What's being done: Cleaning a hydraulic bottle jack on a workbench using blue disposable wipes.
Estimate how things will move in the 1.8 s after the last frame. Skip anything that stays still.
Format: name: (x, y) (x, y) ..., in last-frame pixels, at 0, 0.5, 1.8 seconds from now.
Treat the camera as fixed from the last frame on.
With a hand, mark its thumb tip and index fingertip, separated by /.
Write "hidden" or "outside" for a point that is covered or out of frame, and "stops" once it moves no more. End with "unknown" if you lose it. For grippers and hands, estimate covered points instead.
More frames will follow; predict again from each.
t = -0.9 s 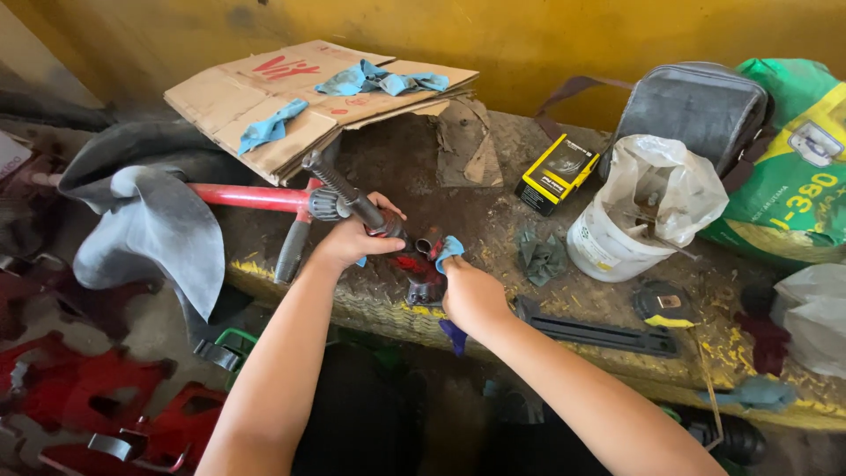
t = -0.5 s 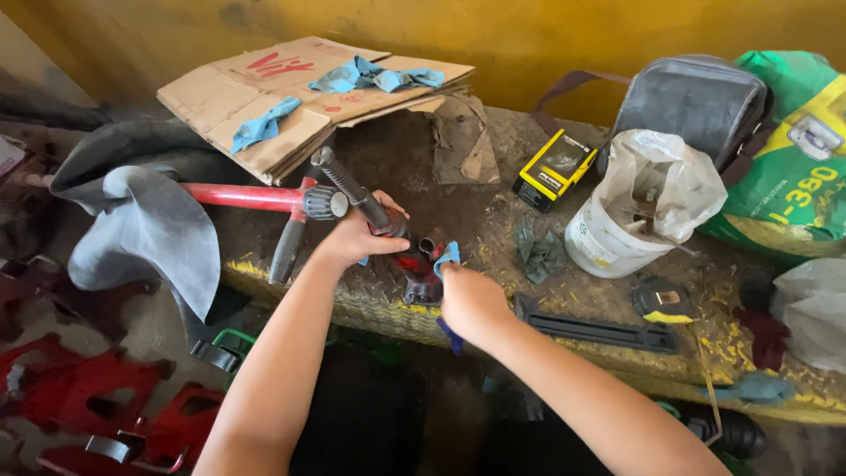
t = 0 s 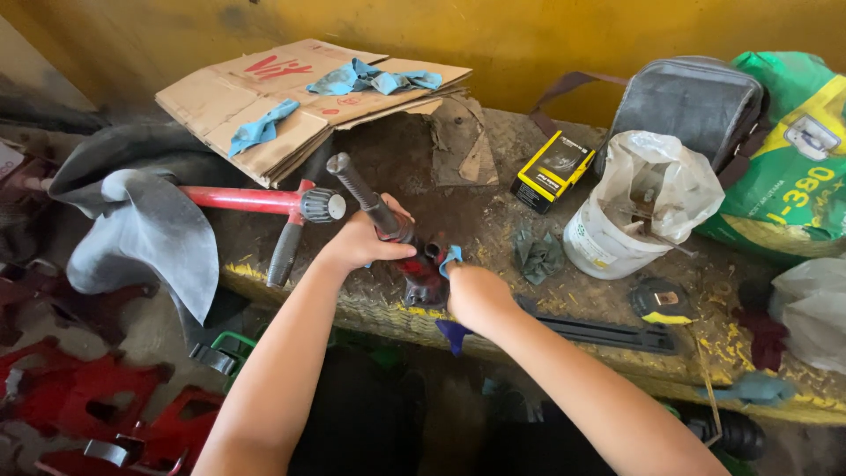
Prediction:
right hand: (464, 296)/(453, 270) (461, 296)/(452, 271) (464, 274)/(455, 257)

